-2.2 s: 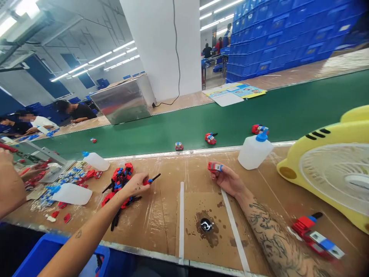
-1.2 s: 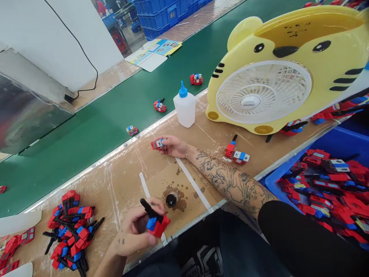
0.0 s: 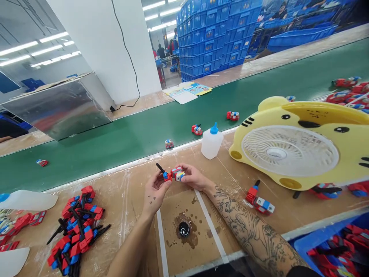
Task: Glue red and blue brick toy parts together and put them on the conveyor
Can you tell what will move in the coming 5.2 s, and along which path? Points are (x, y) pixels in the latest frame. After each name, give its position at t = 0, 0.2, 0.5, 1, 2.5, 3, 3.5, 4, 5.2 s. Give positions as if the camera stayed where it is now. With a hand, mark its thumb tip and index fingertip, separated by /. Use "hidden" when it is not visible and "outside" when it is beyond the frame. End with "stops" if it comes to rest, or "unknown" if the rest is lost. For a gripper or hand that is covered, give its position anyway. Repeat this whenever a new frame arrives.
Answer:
red toy truck body with blue and white cab: (178, 174) (175, 173) (158, 165) (155, 144) (221, 123) stops
red and blue toy part with black rod: (166, 175) (165, 172) (151, 161) (152, 139) (217, 121) stops
red toy truck body with blue and white cab: (169, 144) (169, 144) (169, 144) (176, 139) (174, 168) (172, 169) (171, 170) (170, 170) (179, 165)
red and blue toy part with black rod: hidden hidden hidden hidden (89, 233) (90, 233) (117, 218) (136, 206) (186, 228)
left hand: (171, 179)/(165, 170) (170, 179)/(168, 171) (166, 166)/(157, 156) (160, 145)/(156, 139) (105, 211)/(100, 213) (106, 210)/(102, 210) (127, 222)/(133, 215) (138, 213)/(144, 204) (179, 241)/(194, 240)
right hand: (181, 180)/(176, 168) (175, 185)/(173, 170) (161, 174)/(156, 163) (176, 142)/(175, 137) (177, 165)/(173, 160) unknown

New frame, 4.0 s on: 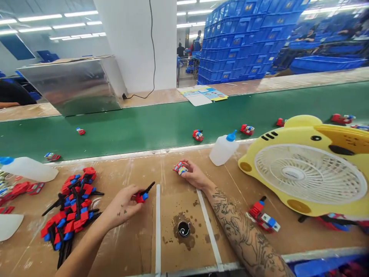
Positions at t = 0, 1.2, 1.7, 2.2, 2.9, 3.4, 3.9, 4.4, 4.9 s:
red toy truck body with blue and white cab: (180, 168) (196, 165) (187, 167) (179, 168) (181, 141) (173, 134) (175, 138) stops
red and blue toy part with black rod: (142, 196) (201, 225) (172, 174) (170, 167) (177, 136) (174, 132) (173, 135) stops
assembled red and blue toy truck: (262, 216) (262, 216) (262, 216) (262, 216) (262, 216) (262, 216) (262, 216) (257, 213) (220, 209)
left hand: (140, 203)/(147, 196) (179, 240)/(195, 241) (169, 182)/(163, 171) (172, 172)/(169, 164) (179, 144)/(170, 136) (170, 142)/(166, 135) (168, 165)/(165, 159) (162, 171)/(162, 174) (160, 173)/(161, 174)
right hand: (183, 174)/(182, 162) (190, 164)/(186, 161) (189, 170)/(184, 161) (177, 175)/(180, 163) (176, 168)/(183, 155) (175, 169)/(178, 165) (179, 169)/(180, 169) (259, 213)/(261, 214) (231, 208)/(224, 203)

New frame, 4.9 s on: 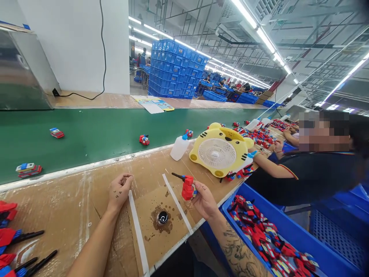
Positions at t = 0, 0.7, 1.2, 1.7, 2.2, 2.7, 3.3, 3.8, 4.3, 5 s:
assembled red and blue toy truck: (189, 188) (197, 190) (227, 189) (227, 184) stops
red toy truck body with blue and white cab: (56, 133) (56, 133) (56, 133) (56, 133) (56, 133) (87, 127) (84, 147) (139, 167) (171, 172) (172, 165)
red and blue toy part with black rod: hidden hidden hidden hidden hidden hidden hidden outside outside (176, 212)
red toy truck body with blue and white cab: (29, 170) (29, 170) (29, 170) (29, 170) (29, 170) (77, 138) (89, 155) (98, 185) stops
left hand: (133, 177)/(132, 179) (133, 177)/(131, 178) (133, 177)/(131, 177) (133, 176)/(132, 178) (121, 197)/(124, 196) (116, 204)/(119, 204) (119, 205)/(120, 203) (27, 262)/(30, 255) (42, 263)/(16, 255) (160, 227)/(174, 222)
right hand: (195, 183)/(190, 183) (200, 190)/(198, 192) (227, 184)/(227, 188) (238, 185)/(232, 186) (127, 168)/(125, 165) (78, 142)/(85, 139) (93, 155)/(93, 153) (140, 164)/(137, 160) (164, 176)/(158, 170) (164, 171)/(157, 162)

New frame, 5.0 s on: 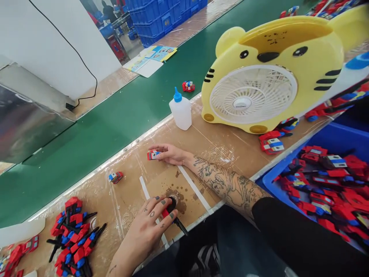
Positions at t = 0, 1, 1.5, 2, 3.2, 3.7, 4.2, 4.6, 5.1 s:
red toy truck body with blue and white cab: (154, 155) (157, 158) (157, 160) (153, 145) (162, 111) stops
red and blue toy part with black rod: (168, 212) (136, 180) (141, 165) hidden (168, 98) stops
red toy truck body with blue and white cab: (116, 177) (116, 177) (116, 177) (116, 177) (116, 177) (130, 171) (150, 163) (155, 167) (156, 161)
red and blue toy part with black rod: hidden hidden hidden hidden (77, 251) (90, 251) (114, 231) (116, 240) (108, 214)
left hand: (161, 219)/(177, 212) (140, 184)/(135, 175) (145, 167)/(142, 161) unknown
right hand: (157, 158)/(150, 148) (157, 162)/(149, 153) (152, 171)/(147, 155) (151, 161)/(148, 142) (127, 169)/(124, 161) (129, 179)/(126, 173) (152, 169)/(148, 160) (155, 169)/(149, 160) (154, 167)/(152, 153)

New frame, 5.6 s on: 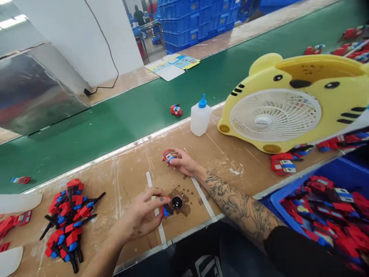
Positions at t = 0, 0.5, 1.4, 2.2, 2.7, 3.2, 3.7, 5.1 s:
red toy truck body with blue and white cab: (169, 157) (164, 158) (166, 165) (149, 133) (162, 125) (177, 113) stops
red and blue toy part with black rod: (166, 209) (171, 210) (157, 165) (146, 123) (159, 123) (175, 110) stops
red toy truck body with blue and white cab: (21, 180) (21, 180) (21, 180) (21, 180) (21, 180) (21, 180) (21, 180) (176, 147)
red and blue toy part with black rod: hidden hidden hidden hidden hidden (90, 207) (101, 207) (129, 182)
left hand: (160, 212)/(171, 202) (173, 214)/(191, 214) (158, 169)/(154, 159) (152, 129)/(146, 121) (154, 133)/(142, 122) (93, 209)/(96, 204) (106, 206)/(102, 204) (134, 190)/(137, 179)
right hand: (170, 163)/(166, 151) (169, 165)/(166, 153) (165, 175)/(162, 160) (187, 143)/(182, 139) (193, 140)/(184, 146) (147, 146)/(152, 151) (64, 168)/(67, 163) (176, 143)/(173, 140)

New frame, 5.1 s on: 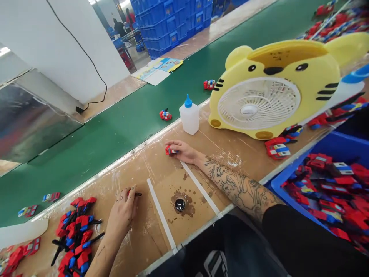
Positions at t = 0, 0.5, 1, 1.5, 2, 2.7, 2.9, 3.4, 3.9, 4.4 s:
red toy truck body with blue and white cab: (171, 150) (178, 141) (172, 148) (172, 147) (173, 150) (161, 157) (160, 158) (155, 154) (140, 141) (131, 140)
red and blue toy part with black rod: (130, 193) (133, 218) (136, 224) (185, 208) (184, 205) (153, 166) (150, 163) (147, 151) (136, 134) (127, 138)
left hand: (136, 201)/(138, 188) (130, 225)/(132, 214) (133, 228)/(136, 218) (171, 217)/(186, 213) (173, 215)/(179, 203) (158, 168)/(153, 163) (156, 165)/(154, 160) (165, 150)/(156, 145) (148, 132)/(144, 130) (91, 196)/(91, 192)
right hand: (170, 147)/(166, 145) (179, 134)/(172, 136) (171, 146)/(168, 143) (171, 149)/(166, 144) (171, 155)/(167, 147) (166, 162)/(162, 152) (164, 166)/(162, 153) (162, 165)/(161, 149) (165, 161)/(165, 153) (129, 164)/(131, 163)

